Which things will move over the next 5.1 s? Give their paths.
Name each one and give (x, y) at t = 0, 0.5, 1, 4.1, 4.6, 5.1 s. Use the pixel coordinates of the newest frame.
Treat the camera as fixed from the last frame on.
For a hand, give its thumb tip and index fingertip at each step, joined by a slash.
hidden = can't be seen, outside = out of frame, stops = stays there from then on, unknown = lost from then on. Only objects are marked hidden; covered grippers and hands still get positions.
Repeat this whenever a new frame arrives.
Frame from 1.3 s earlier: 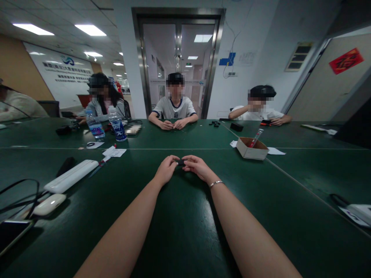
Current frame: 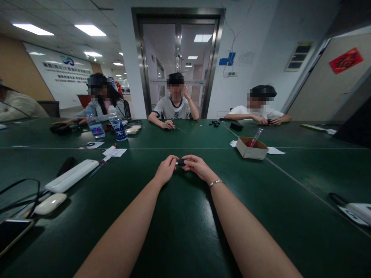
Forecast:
left hand: (175, 160)/(179, 160) (175, 160)/(178, 161) (178, 159)/(177, 163) (183, 171)/(183, 167) (183, 171)/(184, 167) (182, 169)/(181, 164)

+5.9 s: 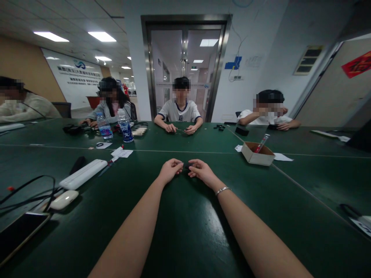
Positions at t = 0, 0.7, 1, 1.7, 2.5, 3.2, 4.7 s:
left hand: (185, 164)/(183, 164) (185, 167)/(184, 166) (185, 167)/(184, 166) (185, 166)/(183, 166) (184, 162)/(182, 173) stops

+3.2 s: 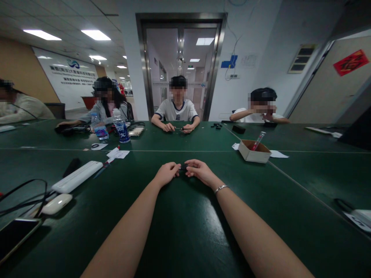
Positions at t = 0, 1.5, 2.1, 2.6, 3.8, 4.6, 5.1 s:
left hand: (181, 165)/(178, 172) (178, 160)/(177, 174) (181, 166)/(178, 167) (183, 170)/(179, 165) stops

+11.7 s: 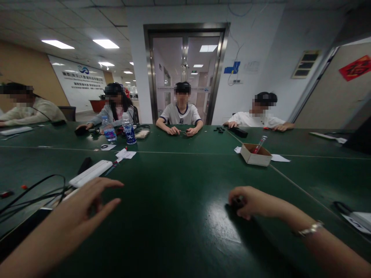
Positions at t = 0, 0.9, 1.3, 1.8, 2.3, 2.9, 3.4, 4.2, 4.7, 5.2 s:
small black and silver device: (237, 202) (186, 169) stops
right hand: (241, 213)/(232, 206) (184, 172)/(184, 169) (187, 176)/(186, 170) (188, 167)/(188, 165) stops

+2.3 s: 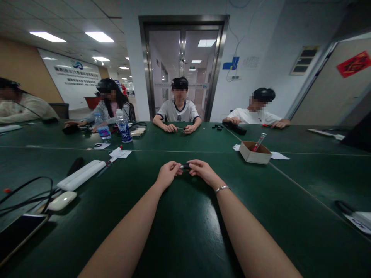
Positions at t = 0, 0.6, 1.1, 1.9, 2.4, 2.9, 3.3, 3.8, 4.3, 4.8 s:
left hand: (180, 164)/(181, 167) (180, 163)/(180, 169) (180, 162)/(180, 172) (184, 170)/(182, 163) (181, 167)/(183, 164) (181, 167)/(183, 163) (182, 168)/(183, 162) (183, 172)/(183, 161) (181, 167)/(184, 162) (183, 170)/(184, 161)

